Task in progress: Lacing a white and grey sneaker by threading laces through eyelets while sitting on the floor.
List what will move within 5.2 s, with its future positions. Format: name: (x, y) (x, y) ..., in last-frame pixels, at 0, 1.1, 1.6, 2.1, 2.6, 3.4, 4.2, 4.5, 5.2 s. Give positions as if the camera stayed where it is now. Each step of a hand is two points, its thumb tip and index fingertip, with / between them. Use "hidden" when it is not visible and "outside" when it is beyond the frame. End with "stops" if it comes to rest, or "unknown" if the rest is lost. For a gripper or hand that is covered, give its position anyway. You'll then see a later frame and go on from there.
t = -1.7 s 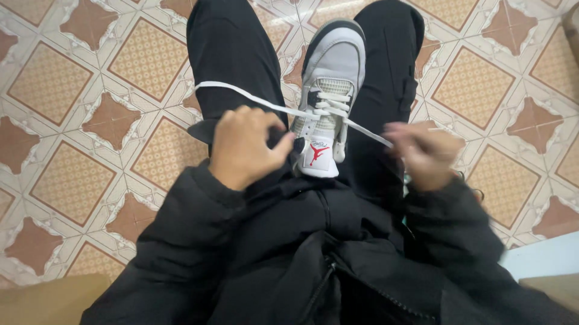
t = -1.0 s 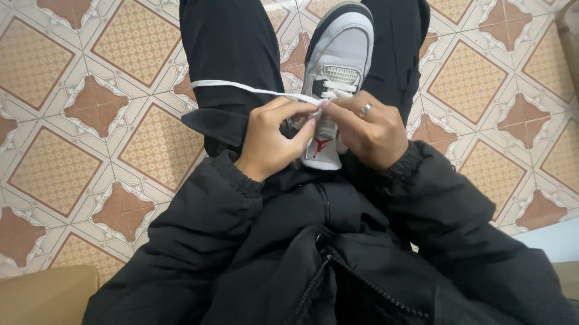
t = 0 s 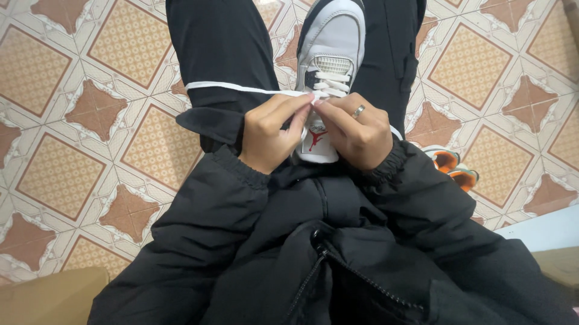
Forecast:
left hand: (308, 101)/(314, 98) (311, 102)/(311, 102) (306, 96)/(302, 96) (304, 95)/(302, 95) (301, 96)/(300, 94) (303, 102)/(297, 98) (308, 99)/(306, 98) stops
right hand: (323, 103)/(318, 108) (333, 127)/(334, 120) (340, 108)/(343, 105) (327, 110)/(328, 106) (326, 104)/(320, 102) (319, 109)/(319, 104) (315, 109)/(319, 103) (312, 109)/(318, 102) (323, 136)/(328, 119)

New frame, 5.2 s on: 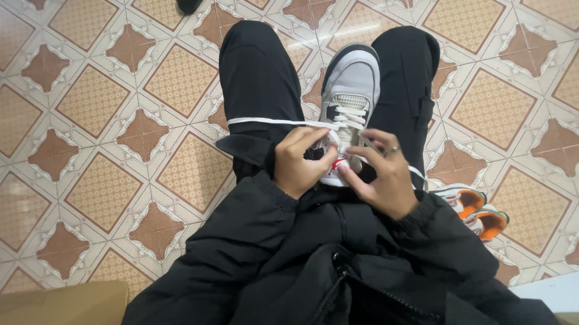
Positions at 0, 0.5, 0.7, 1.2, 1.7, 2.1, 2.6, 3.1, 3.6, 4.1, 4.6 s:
left hand: (333, 142)/(329, 130) (331, 139)/(327, 128) (332, 139)/(328, 127) (329, 133)/(328, 126) (324, 129)/(326, 123) (321, 132)/(324, 125) (326, 131)/(327, 125) (326, 130)/(328, 125) (321, 130)/(323, 123) stops
right hand: (342, 165)/(347, 150) (375, 143)/(375, 144) (377, 119)/(372, 125) (345, 158)/(342, 153) (331, 149)/(335, 129) (327, 132)/(332, 132) (341, 139)/(349, 144) (384, 168)/(390, 173) (395, 190)/(397, 188) (362, 184)/(365, 164) (356, 175)/(358, 173)

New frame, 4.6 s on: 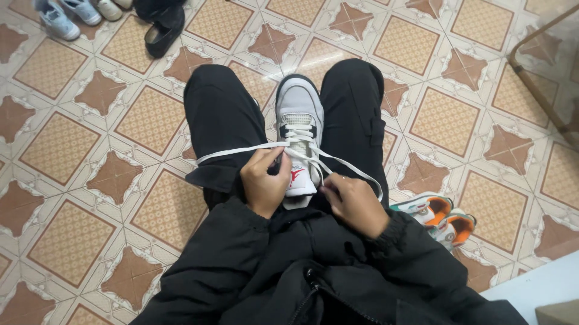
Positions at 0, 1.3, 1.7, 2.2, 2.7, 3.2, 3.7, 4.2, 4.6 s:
white shoelace: (299, 146) (296, 145) (296, 149) (317, 132) (298, 138) (293, 138) (286, 139) (282, 142) (285, 144)
right hand: (324, 191)/(325, 189) (333, 218)/(338, 225) (325, 219)/(330, 229) (335, 207)/(339, 221) (330, 211)/(330, 225) (330, 215)/(335, 227) (336, 215)/(345, 230) (378, 230)/(383, 240) (430, 217)/(430, 235)

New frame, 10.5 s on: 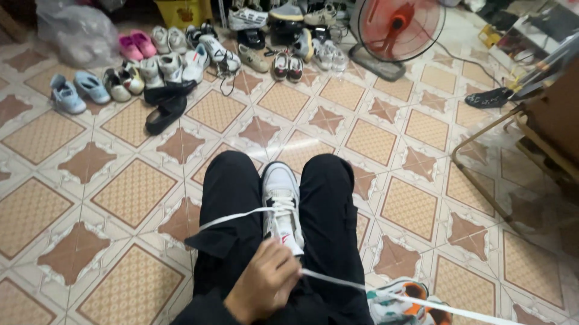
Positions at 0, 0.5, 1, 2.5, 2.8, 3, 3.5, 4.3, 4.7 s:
white and grey sneaker: (281, 208) (283, 223) (272, 194) (259, 185) (263, 191) (267, 194) (270, 207) (274, 205) (272, 174)
white shoelace: (280, 211) (278, 230) (246, 274) hidden (289, 219) (280, 206) (279, 212) (273, 208) (271, 182)
left hand: (301, 270)/(296, 269) outside/(128, 312) (73, 309)/outside (254, 199)/(255, 196) (263, 208)/(262, 200) (271, 222)/(270, 209) (290, 267)/(286, 239) (273, 253)/(281, 243) (274, 218)/(284, 220)

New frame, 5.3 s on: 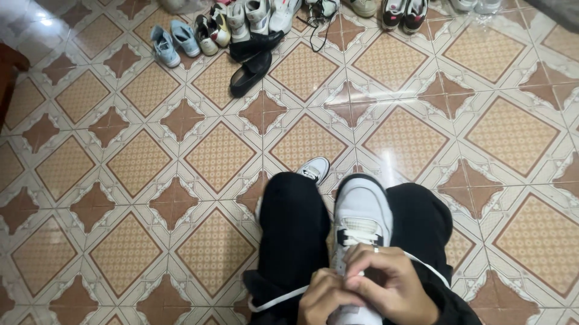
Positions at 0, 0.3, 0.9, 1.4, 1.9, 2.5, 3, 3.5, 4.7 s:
white and grey sneaker: (361, 239) (351, 251) (348, 237) (351, 257) stops
white shoelace: (361, 244) (351, 259) (381, 291) (369, 241) (348, 247) (347, 247) (346, 275) (350, 248) (353, 257)
left hand: (362, 298)/(365, 302) (335, 316)/(349, 307) (378, 303)/(376, 290) (342, 249)/(347, 246) (313, 240)/(316, 237) (310, 237)/(301, 219) (305, 283)/(313, 273) (309, 242)/(282, 247) (257, 228)/(242, 238)
right hand: (348, 279)/(348, 282) (359, 294)/(367, 291) (434, 319)/(429, 311) (475, 303)/(470, 297) (501, 276)/(492, 265) (535, 265)/(531, 262) unknown

